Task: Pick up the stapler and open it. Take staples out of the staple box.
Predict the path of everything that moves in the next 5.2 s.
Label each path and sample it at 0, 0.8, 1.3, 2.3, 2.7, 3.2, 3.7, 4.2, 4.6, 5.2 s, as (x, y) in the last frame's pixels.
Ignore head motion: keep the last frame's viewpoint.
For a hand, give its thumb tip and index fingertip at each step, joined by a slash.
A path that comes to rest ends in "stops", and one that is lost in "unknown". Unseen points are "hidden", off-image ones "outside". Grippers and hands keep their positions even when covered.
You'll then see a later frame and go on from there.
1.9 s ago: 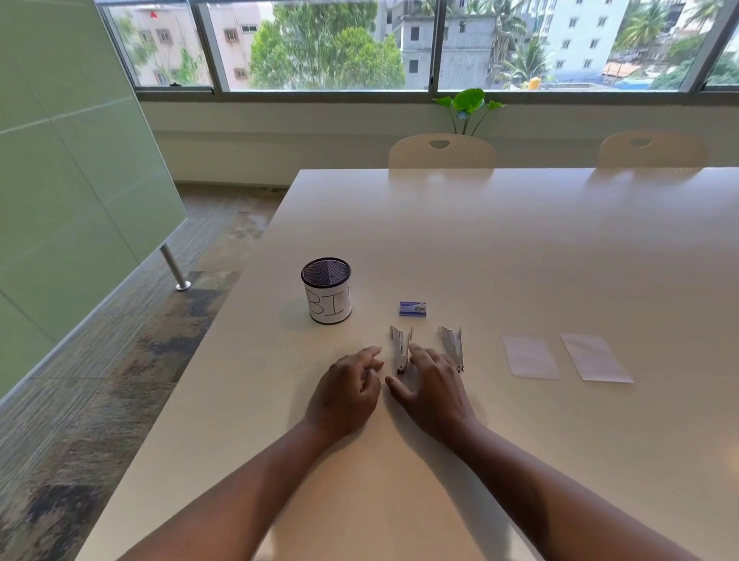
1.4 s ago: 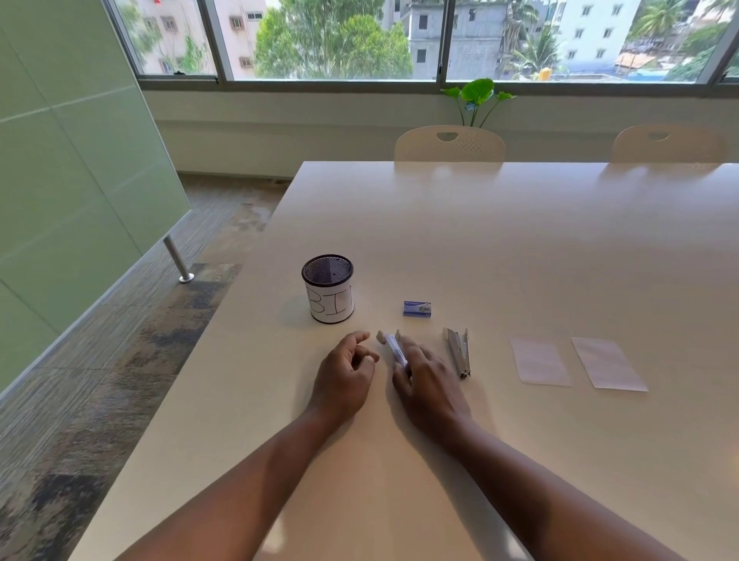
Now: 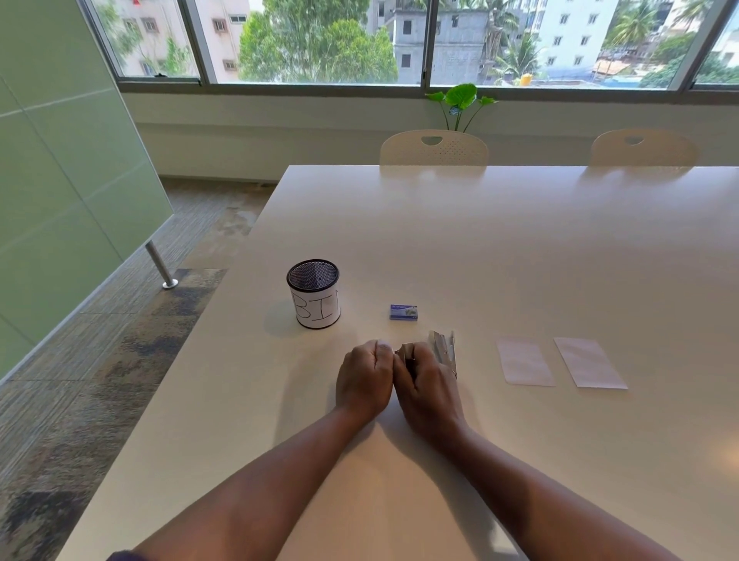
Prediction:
silver metal stapler: (403, 365) (392, 363) (388, 368) (392, 378) (393, 392) stops
left hand: (382, 341)/(391, 368) (359, 337)/(374, 333) (371, 339)/(365, 329) (374, 342)/(378, 336) (377, 349)/(388, 338) (378, 349)/(386, 338) (378, 347)/(387, 339) (375, 348)/(384, 332) (380, 320)/(380, 305) (412, 302)/(398, 304)
right hand: (394, 356)/(406, 371) (396, 354)/(412, 356) (396, 378)/(414, 375) (397, 397)/(390, 394) (388, 378)/(388, 332) (383, 385)/(385, 351) (388, 387)/(393, 365) (393, 375)/(397, 364) (436, 308)/(430, 307) (416, 320)/(417, 307)

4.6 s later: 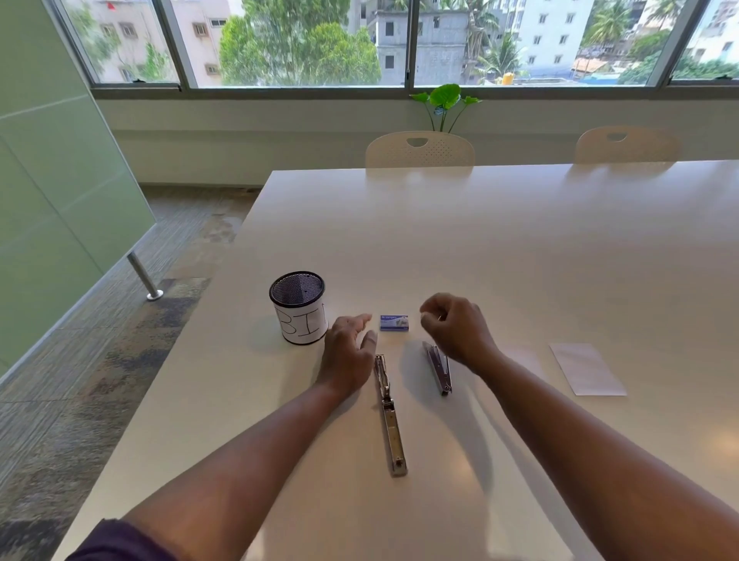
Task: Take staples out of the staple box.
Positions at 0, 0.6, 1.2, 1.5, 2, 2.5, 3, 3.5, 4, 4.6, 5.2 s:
small strip of staples: hidden hidden hidden hidden hidden hidden (413, 323) (410, 338) stops
left hand: (370, 333)/(369, 317) (402, 312)/(388, 314) stops
right hand: (427, 318)/(421, 317) (407, 330)/(408, 316) (408, 331)/(408, 318) (405, 319)/(407, 312) (405, 315)/(407, 316) (403, 318)/(408, 320) (417, 319)/(414, 318) (414, 337)/(411, 336) (416, 316)/(418, 319) (401, 318)/(410, 321) (403, 320)/(409, 320)

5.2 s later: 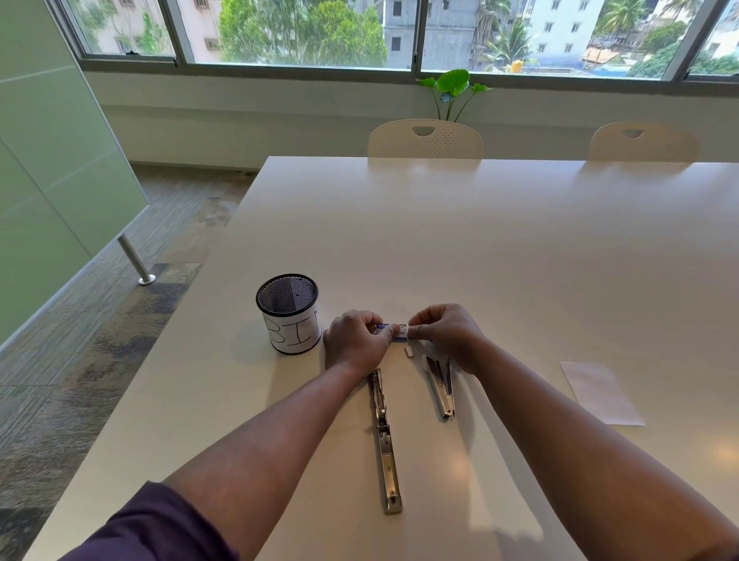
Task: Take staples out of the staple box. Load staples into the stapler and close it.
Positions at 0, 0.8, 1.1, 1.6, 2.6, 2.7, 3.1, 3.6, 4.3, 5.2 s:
small strip of staples: (409, 350) (408, 355) (403, 342) (375, 361) (384, 389) (383, 390) (380, 388) hidden hidden hidden
left hand: (399, 325)/(383, 324) (379, 319)/(370, 318) (372, 339)/(375, 337) (370, 368)/(375, 363) (382, 391)/(384, 388) (381, 391)/(383, 389) (379, 390)/(380, 391) (378, 397)/(372, 364) (368, 381)/(373, 377) (364, 381)/(371, 378)
right hand: (403, 331)/(409, 330) (405, 360)/(405, 353) (400, 349)/(403, 343) (378, 373)/(376, 357) (379, 415)/(390, 418) (380, 414)/(391, 418) (379, 413)/(391, 418) (379, 414)/(391, 420) (381, 413)/(391, 408) (366, 424)/(380, 380)

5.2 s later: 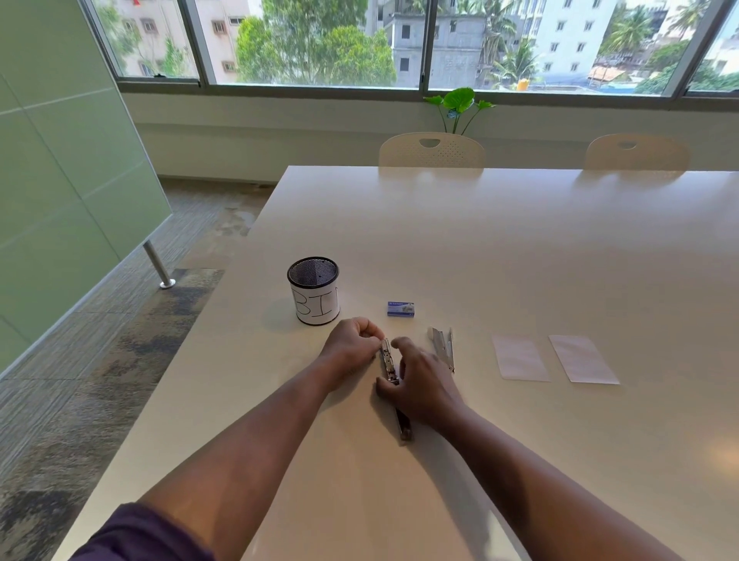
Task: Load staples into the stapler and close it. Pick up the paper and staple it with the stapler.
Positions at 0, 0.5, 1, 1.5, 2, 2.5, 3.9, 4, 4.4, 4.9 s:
silver metal stapler: (395, 389) (398, 358) (391, 354) (390, 342) (395, 346) (395, 345) (418, 349) (450, 346) (563, 348) (579, 350)
left hand: (377, 345)/(383, 343) (377, 334)/(367, 322) (377, 331)/(375, 319) (386, 337)/(389, 320) (385, 332)/(404, 325) (387, 317)/(388, 335) (385, 314)/(396, 337) (410, 314)/(413, 338) (507, 348)/(496, 315) (515, 363)/(508, 337)
right hand: (379, 375)/(390, 342) (391, 362)/(407, 330) (404, 345)/(399, 347) (405, 327)/(391, 337) (396, 342)/(386, 349) (380, 349)/(387, 353) (416, 362)/(421, 356) (443, 356)/(450, 346) (544, 359)/(558, 359) (552, 366)/(568, 361)

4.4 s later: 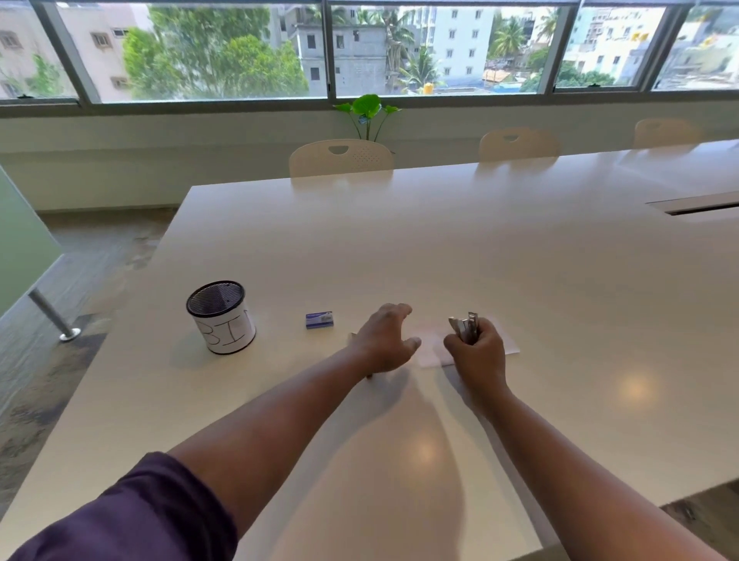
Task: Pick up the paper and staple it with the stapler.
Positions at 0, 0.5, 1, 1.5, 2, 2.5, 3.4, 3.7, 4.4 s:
silver metal stapler: (465, 330) (479, 329) (437, 344) (414, 322) (386, 320) (370, 339) (366, 324) stops
small white paper: (432, 348) (439, 341) (417, 318) (383, 317) (341, 335) (329, 338) (317, 354) stops
left hand: (419, 339)/(407, 310) (429, 351)/(422, 328) (413, 323)/(409, 303) (365, 313)/(364, 311) (327, 334)/(327, 325) (322, 333)/(321, 313) (320, 331)/(315, 324) stops
right hand: (451, 343)/(463, 341) (460, 347)/(472, 340) (408, 349)/(428, 338) (389, 333)/(397, 328) (365, 343)/(372, 330) (354, 359)/(349, 350) (337, 335)/(346, 333) (336, 336)/(348, 337) (336, 336)/(351, 327)

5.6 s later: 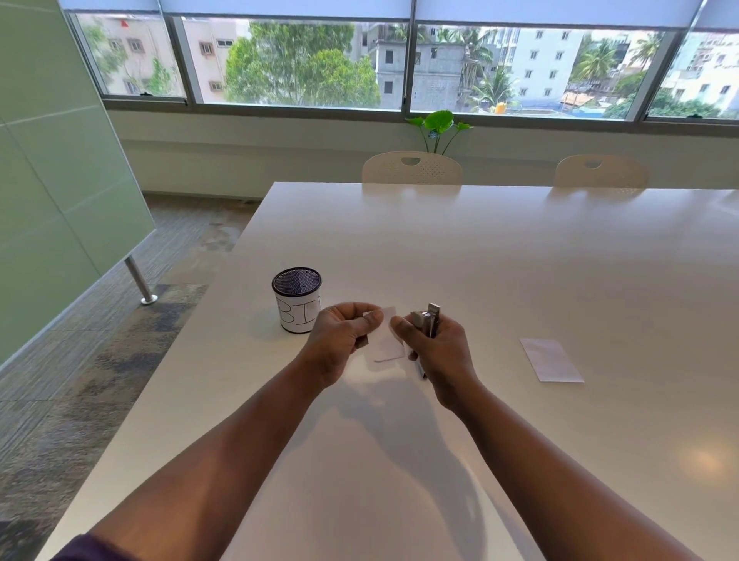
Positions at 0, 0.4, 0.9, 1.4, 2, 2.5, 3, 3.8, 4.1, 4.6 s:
silver metal stapler: (428, 323) (429, 323) (413, 332) (420, 337) (412, 336) (401, 354) (389, 352) (387, 354) (390, 357) (390, 360)
small white paper: (385, 338) (389, 341) (379, 346) (376, 345) (373, 318) (380, 318) (387, 324) (381, 323) (383, 328) (387, 331)
left hand: (381, 317)/(384, 315) (387, 324)/(390, 321) (386, 315)/(389, 320) (373, 311)/(373, 318) (362, 318)/(353, 304) (361, 316)/(357, 312) (369, 322)/(366, 318) (379, 324)/(386, 320) (381, 326)/(388, 323) (374, 319)/(386, 323)
right hand: (395, 319)/(402, 326) (400, 327)/(402, 333) (390, 336)/(391, 341) (399, 344)/(406, 353) (398, 324)/(407, 329) (381, 335)/(384, 329) (379, 329)/(378, 323) stops

